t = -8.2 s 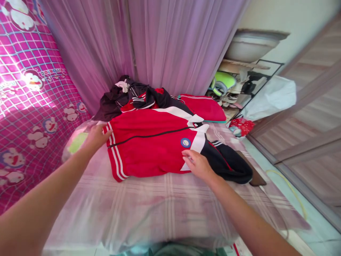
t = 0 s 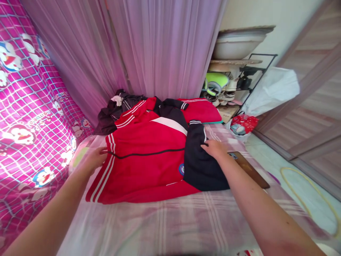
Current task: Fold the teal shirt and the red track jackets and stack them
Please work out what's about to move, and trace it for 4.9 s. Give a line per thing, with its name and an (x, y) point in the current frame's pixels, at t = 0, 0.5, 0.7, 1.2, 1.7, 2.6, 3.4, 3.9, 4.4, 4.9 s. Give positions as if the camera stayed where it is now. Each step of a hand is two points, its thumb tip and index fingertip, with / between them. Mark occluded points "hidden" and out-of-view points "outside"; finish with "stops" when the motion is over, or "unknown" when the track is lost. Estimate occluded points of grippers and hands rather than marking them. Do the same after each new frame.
red track jacket with black sleeves: (160, 154) (154, 157) (154, 157) (160, 155) (162, 154) (160, 154) (156, 150) (156, 149) (155, 144) (152, 144)
right hand: (203, 144)/(204, 145) (200, 146)/(197, 149) (201, 142)/(203, 145) (202, 143)/(205, 142) (207, 140)/(209, 143) (187, 122)/(186, 120) (160, 124)/(160, 118) (125, 142)/(121, 136) (120, 134)/(120, 131) (116, 128)/(118, 127)

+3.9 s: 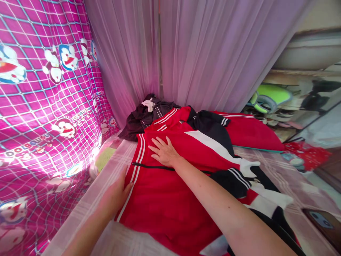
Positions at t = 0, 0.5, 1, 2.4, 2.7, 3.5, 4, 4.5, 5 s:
red track jacket with black sleeves: (189, 171) (191, 166) (187, 164) (190, 174) (191, 178) (196, 187) (199, 192) (194, 186) (192, 181)
left hand: (130, 181)/(126, 166) (137, 179)/(141, 168) (153, 186)/(150, 169) (136, 188)/(140, 175) (130, 206)/(134, 191) (121, 216)/(131, 207) (122, 222)/(130, 216) (163, 247)/(167, 225) (159, 212)/(159, 195)
right hand: (153, 154)/(149, 145) (149, 144)/(148, 139) (143, 134)/(145, 133) (193, 196)/(187, 183) (245, 208)/(245, 193) outside/(304, 240) outside (234, 242)/(225, 220) (235, 240)/(224, 222)

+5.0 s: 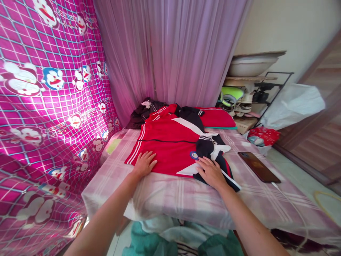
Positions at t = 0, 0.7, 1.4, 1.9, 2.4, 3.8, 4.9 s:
left hand: (156, 160)/(156, 154) (156, 161)/(156, 155) (156, 161)/(156, 156) (155, 148)/(151, 143) (156, 150)/(151, 144) (139, 147)/(138, 148) (145, 152)/(144, 149)
right hand: (198, 167)/(194, 162) (199, 166)/(196, 163) (201, 158)/(199, 154) (202, 161)/(199, 157) (204, 161)/(201, 158) stops

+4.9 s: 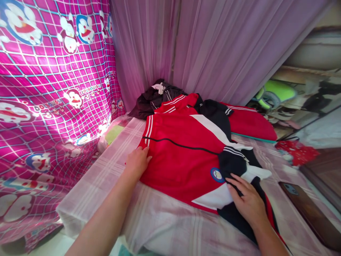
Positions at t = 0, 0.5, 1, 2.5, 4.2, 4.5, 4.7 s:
red track jacket with black sleeves: (190, 150) (191, 150) (190, 150) (190, 148) (199, 145) stops
left hand: (150, 156)/(149, 149) (142, 152)/(139, 147) (138, 147)/(135, 142) (162, 157)/(160, 148) (144, 143)/(141, 137) (142, 143)/(137, 142) (145, 143)/(140, 145)
right hand: (230, 185)/(225, 180) (230, 185)/(225, 180) (230, 184)/(224, 179) (237, 156)/(235, 156) unknown

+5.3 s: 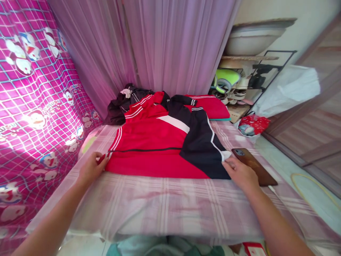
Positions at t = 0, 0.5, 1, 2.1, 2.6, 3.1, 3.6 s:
left hand: (107, 157)/(103, 157) (131, 156)/(132, 150) (131, 157)/(131, 150) (128, 155)/(128, 154) (124, 157)/(119, 159) (123, 166)/(118, 165) (124, 167)/(114, 173)
right hand: (223, 162)/(224, 162) (195, 124)/(197, 123) (195, 110)/(195, 109) (206, 160)/(202, 154) (218, 158)/(217, 152) (219, 161)/(218, 154) (193, 158)/(191, 149)

